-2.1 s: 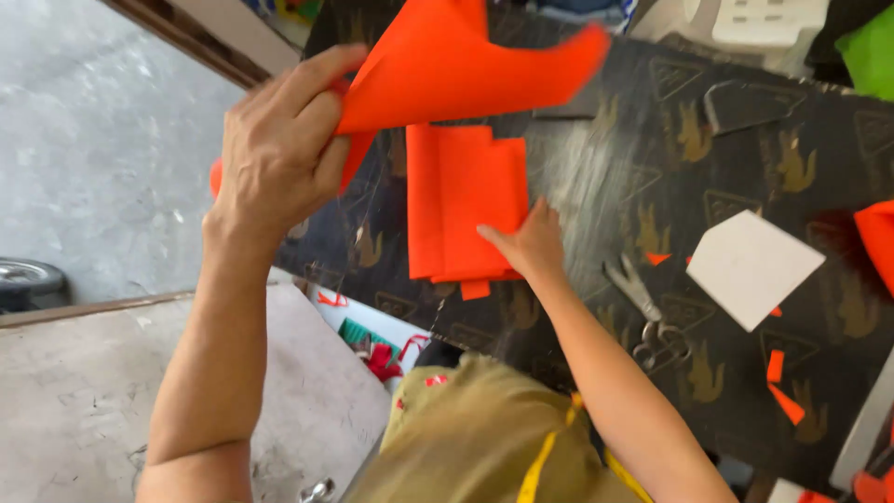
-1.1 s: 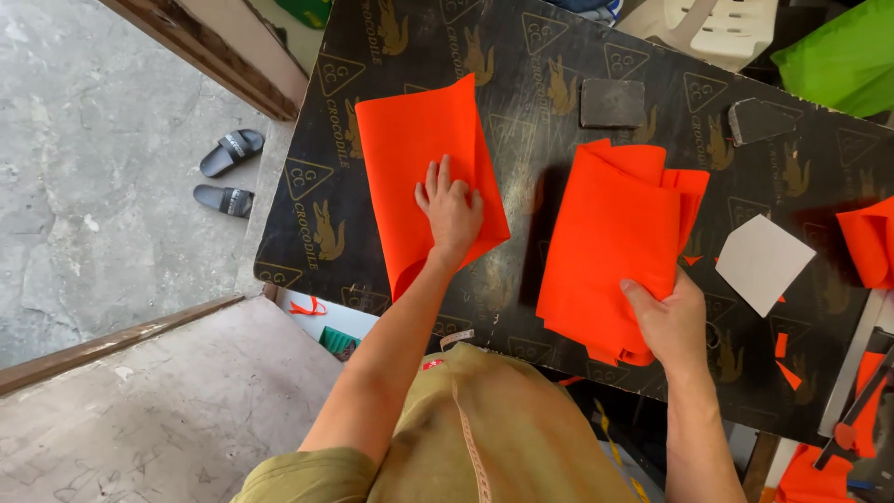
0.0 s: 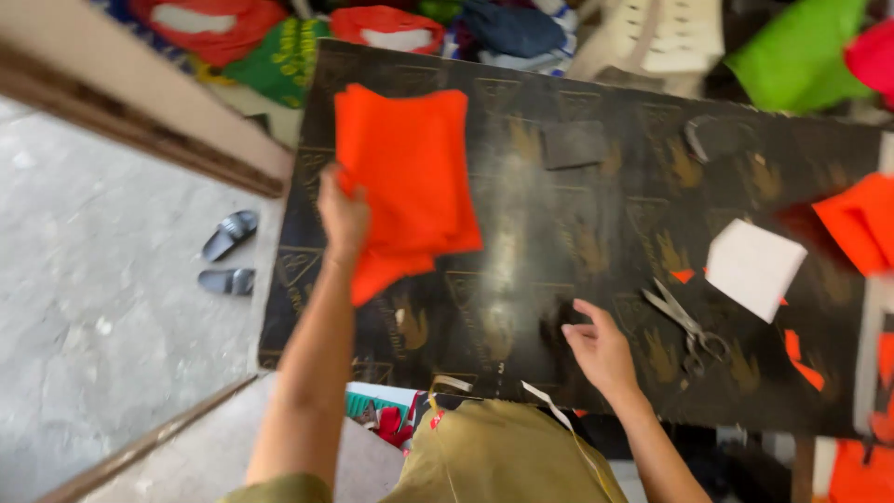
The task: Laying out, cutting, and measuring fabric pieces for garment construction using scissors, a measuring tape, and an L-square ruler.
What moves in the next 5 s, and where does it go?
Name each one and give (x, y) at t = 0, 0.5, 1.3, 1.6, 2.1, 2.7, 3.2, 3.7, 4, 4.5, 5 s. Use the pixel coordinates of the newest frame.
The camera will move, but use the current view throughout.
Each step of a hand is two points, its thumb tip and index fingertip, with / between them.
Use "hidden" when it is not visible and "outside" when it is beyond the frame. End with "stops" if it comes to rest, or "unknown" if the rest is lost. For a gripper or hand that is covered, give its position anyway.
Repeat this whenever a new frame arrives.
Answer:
orange cut fabric piece: (380, 265) (329, 226) (351, 231) stops
stack of folded orange fabric: (405, 175) (364, 128) (362, 121) stops
metal tailor's scissors: (687, 330) (681, 314) (814, 347) (857, 357) (855, 369) stops
white paper pocket pattern: (754, 267) (754, 267) (741, 268) (768, 318) outside outside outside outside stops
loose orange fabric remnant: (860, 224) (860, 224) (860, 224) (860, 224) (860, 224) (860, 224) (860, 224) (860, 221) (867, 234) (892, 285) outside
left hand: (353, 189)/(343, 168) (384, 172)/(370, 144) (735, 288)/(771, 219) (762, 303)/(752, 297) (695, 346)/(689, 339) (664, 334)/(663, 330) (885, 311)/(882, 297) (851, 219)/(857, 201) (863, 241)/(844, 218) outside outside
right hand: (567, 330)/(578, 303) (685, 341)/(714, 314) (837, 370)/(858, 352) (840, 348)/(876, 323) outside outside outside outside outside outside outside

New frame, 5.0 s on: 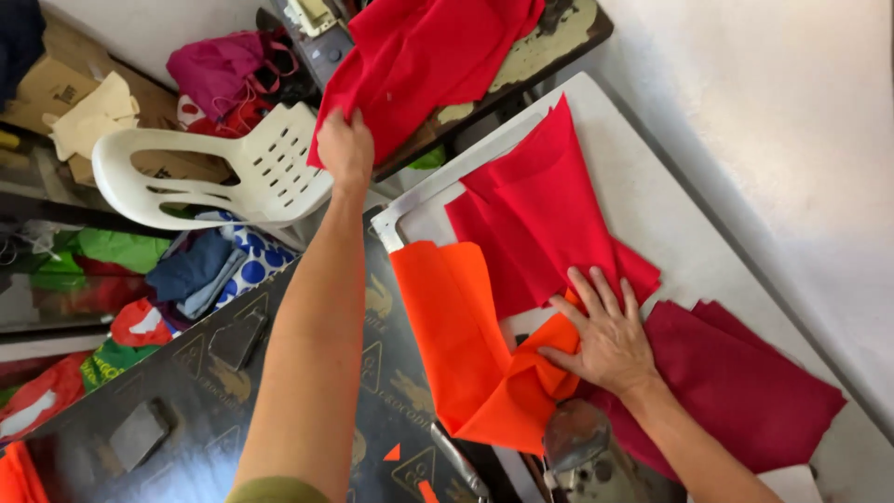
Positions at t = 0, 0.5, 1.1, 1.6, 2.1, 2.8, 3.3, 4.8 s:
loose orange fabric remnant: (475, 356) (491, 361) (470, 326) stops
narrow red fabric scrap: (370, 98) outside (513, 372) stops
large red fabric sheet: (447, 49) (447, 49) (436, 48) (436, 49) (352, 269) outside outside outside
left hand: (355, 112)/(351, 121) outside (373, 66)/(339, 48) (380, 23)/(376, 18) unknown
right hand: (539, 354)/(553, 297) (560, 351)/(575, 292) (546, 301)/(526, 285) (546, 302)/(530, 282) (561, 323)/(548, 282) outside outside outside

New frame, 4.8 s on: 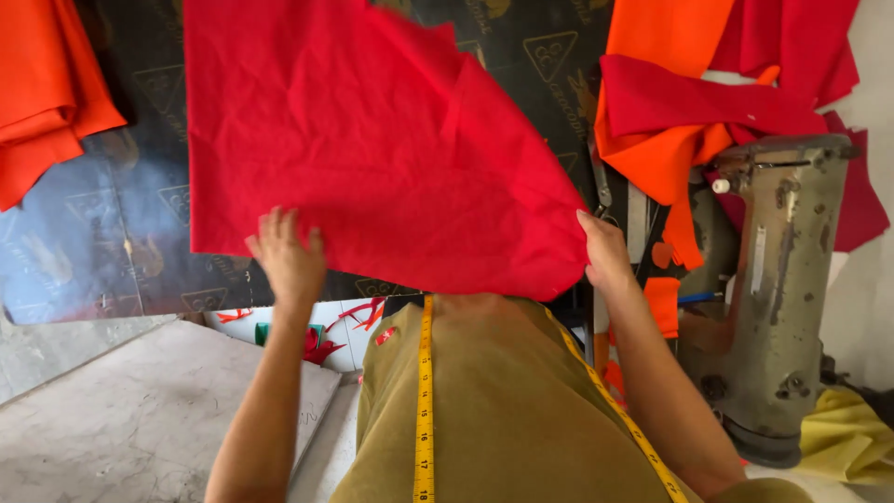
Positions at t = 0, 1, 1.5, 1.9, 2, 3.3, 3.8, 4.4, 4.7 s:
large red fabric sheet: (370, 154) (262, 152) (259, 149) (280, 136) (284, 135) (352, 131) (292, 122) (285, 143) (273, 143)
right hand: (571, 209)/(566, 218) (612, 185)/(605, 184) (578, 195)/(583, 198) (589, 186)/(609, 170) (593, 181)/(614, 166) (575, 107)/(613, 83) unknown

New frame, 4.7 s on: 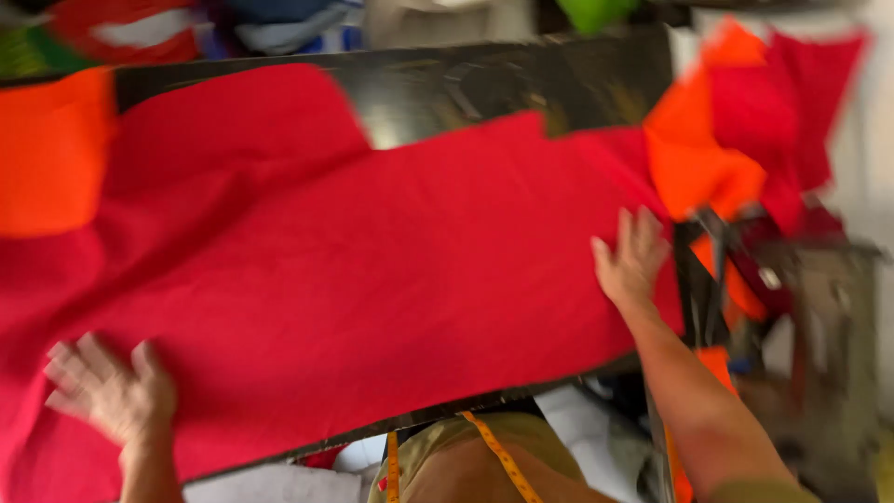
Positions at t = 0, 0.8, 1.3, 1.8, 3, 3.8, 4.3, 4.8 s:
stack of folded orange fabric: (53, 154) (53, 154) (53, 154) (53, 154) (53, 154) (136, 112) (156, 83) (735, 261)
loose orange fabric remnant: (698, 140) (696, 140) (694, 128) (669, 134) stops
large red fabric sheet: (349, 272) (484, 239) (484, 239) (484, 239) (368, 220) (408, 228) stops
dark angular stone weight: (489, 91) (489, 87) (496, 126) (451, 200) (504, 164) stops
left hand: (146, 349)/(85, 340) (499, 116)/(483, 62) (518, 141)/(521, 102) (477, 201)/(461, 175) (133, 299)/(78, 299) (83, 158)/(63, 146) (112, 57)/(34, 43) (726, 309)/(690, 314)
right hand: (599, 245)/(627, 216) (644, 184)/(666, 177) (704, 164)/(738, 148) (584, 182)/(592, 142) unknown

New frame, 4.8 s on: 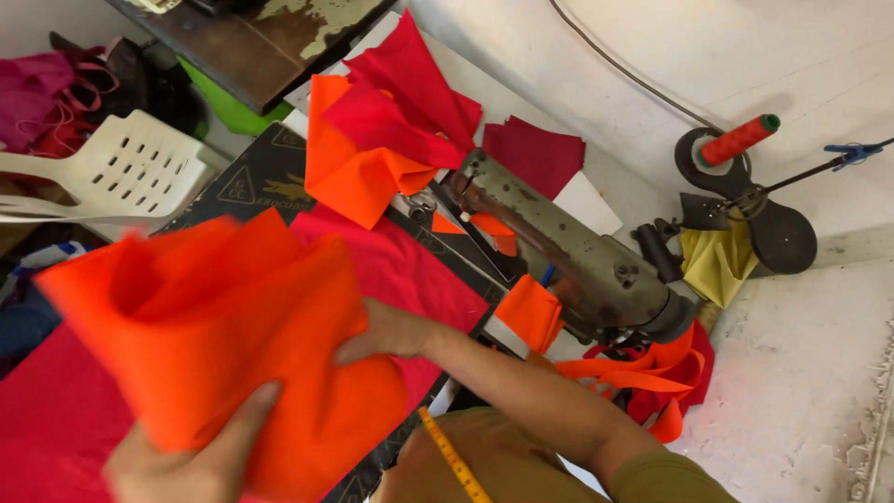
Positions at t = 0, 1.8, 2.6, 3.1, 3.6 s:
stack of folded orange fabric: (230, 342) hidden hidden (511, 121) (511, 121)
large red fabric sheet: (377, 279) (201, 419) (215, 426) (202, 449) (202, 449)
left hand: (300, 370)/(259, 413) outside outside outside (262, 325)/(215, 309)
right hand: (342, 367)/(306, 313) (365, 348)/(356, 315) (359, 358)/(365, 317) (383, 350)/(386, 312) (338, 256)/(324, 229)

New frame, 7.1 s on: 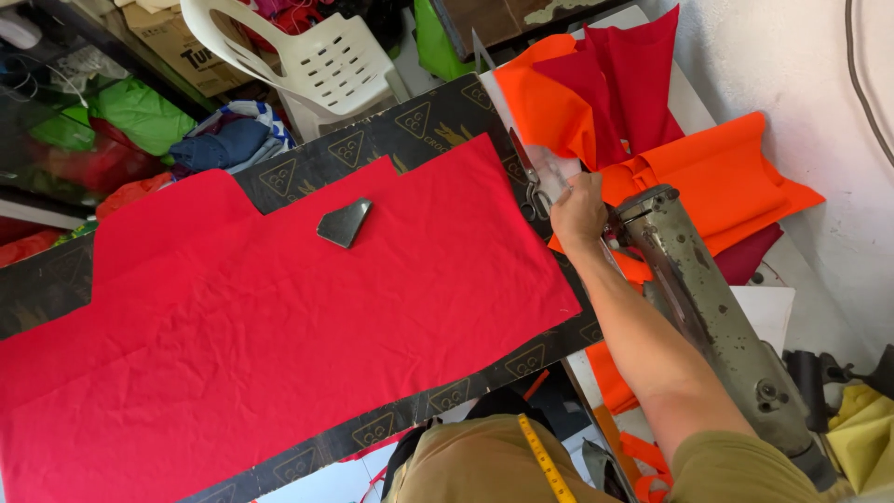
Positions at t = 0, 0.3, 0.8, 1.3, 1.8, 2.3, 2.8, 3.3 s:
loose orange fabric remnant: (545, 101) (545, 101) (545, 101) (545, 101) (544, 117) (555, 141) stops
metal L-square ruler: (538, 161) (530, 124) (364, 213) (457, 290) (479, 279) (533, 292) (547, 293) (556, 294)
small orange fabric strip: (622, 263) (622, 263) (622, 263) (622, 263) (622, 263) (599, 253) (607, 266) (606, 263)
right hand: (567, 192)/(568, 188) (559, 202)/(553, 200) (375, 375)/(379, 350) (534, 227)/(547, 210) (564, 164)/(558, 132) (563, 252)/(571, 230) (600, 283)/(610, 257) (635, 300)/(653, 290)

